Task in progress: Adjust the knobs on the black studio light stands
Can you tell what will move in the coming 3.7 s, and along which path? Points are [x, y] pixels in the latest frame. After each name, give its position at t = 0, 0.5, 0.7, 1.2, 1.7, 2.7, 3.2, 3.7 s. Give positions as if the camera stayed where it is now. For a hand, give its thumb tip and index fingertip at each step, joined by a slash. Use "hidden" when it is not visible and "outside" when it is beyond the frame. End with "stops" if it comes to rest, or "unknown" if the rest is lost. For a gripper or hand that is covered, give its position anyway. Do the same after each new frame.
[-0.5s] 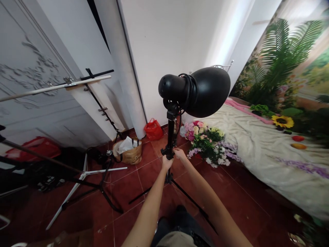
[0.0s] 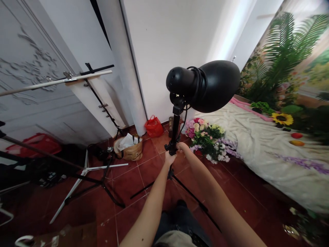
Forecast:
black light stand with dome reflector lamp: [174, 139] [173, 140] [174, 137] [177, 139] outside stops
left hand: [177, 154]/[175, 153] [176, 154]/[174, 152] [176, 154]/[176, 151] [181, 153]/[176, 151] outside unknown

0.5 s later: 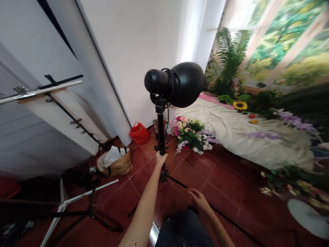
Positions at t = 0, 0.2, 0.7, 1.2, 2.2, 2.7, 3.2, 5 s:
black light stand with dome reflector lamp: [162, 141] [163, 138] [167, 139] outside stops
left hand: [167, 154]/[165, 152] [167, 153]/[166, 151] [172, 151]/[167, 150] [279, 244]/[264, 236] unknown
right hand: [189, 191]/[187, 191] [211, 215]/[207, 214] [273, 238]/[257, 231] outside unknown

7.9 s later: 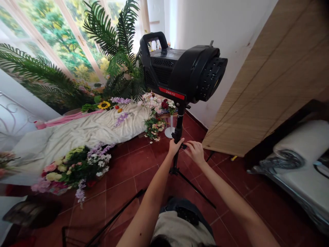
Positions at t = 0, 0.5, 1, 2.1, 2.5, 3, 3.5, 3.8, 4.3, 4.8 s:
black light stand with dome reflector lamp: [103, 231] [103, 231] [103, 231] [103, 231] [103, 231] [103, 231] [103, 231] [103, 231] [103, 231] outside
black light stand with ZHEYU LED light: [178, 131] [178, 131] [178, 132] [179, 133] [178, 138] [174, 138] hidden hidden hidden hidden
left hand: [184, 140]/[181, 142] [183, 140]/[181, 142] [184, 139]/[181, 142] [184, 140]/[181, 143] [176, 151]/[175, 148] [114, 244]/outside unknown
right hand: [186, 149]/[185, 144] [184, 147]/[188, 153] [185, 144]/[185, 154] [184, 148]/[192, 152] [184, 147]/[192, 152] [142, 179]/[147, 180] outside outside outside outside

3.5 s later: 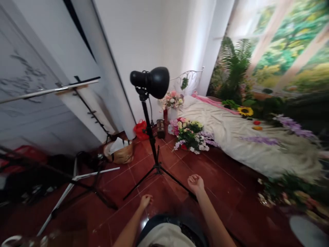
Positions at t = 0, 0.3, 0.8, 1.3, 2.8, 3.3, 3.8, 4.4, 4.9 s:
black light stand with dome reflector lamp: [150, 128] [150, 128] [150, 128] [148, 128] [148, 128] [148, 125] [147, 121] [144, 108] [147, 113]
right hand: [195, 175]/[198, 178] [171, 159]/[171, 161] [155, 135]/[154, 138] [154, 134]/[154, 136] [160, 150]/[161, 143] [146, 132]/[147, 126] [146, 128]/[145, 127] [140, 110]/[140, 110] [154, 128]/[153, 125]

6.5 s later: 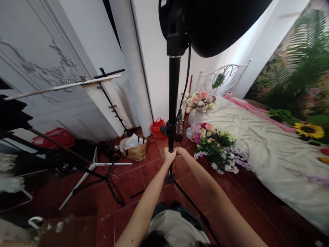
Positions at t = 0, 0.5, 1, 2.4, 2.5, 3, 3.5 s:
black light stand with dome reflector lamp: [172, 128] [172, 127] [172, 127] [173, 127] [173, 126] [194, 138] hidden

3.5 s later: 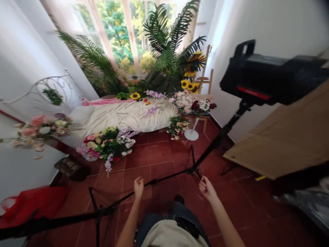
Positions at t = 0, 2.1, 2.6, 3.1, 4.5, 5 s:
black light stand with ZHEYU LED light: [222, 135] [217, 129] [221, 128] [221, 125] [227, 114] [226, 114]
right hand: [202, 175]/[203, 181] [233, 150]/[231, 148] [232, 131]/[232, 119] [226, 126]/[230, 123] [237, 140]/[235, 136] [234, 145]/[231, 140]

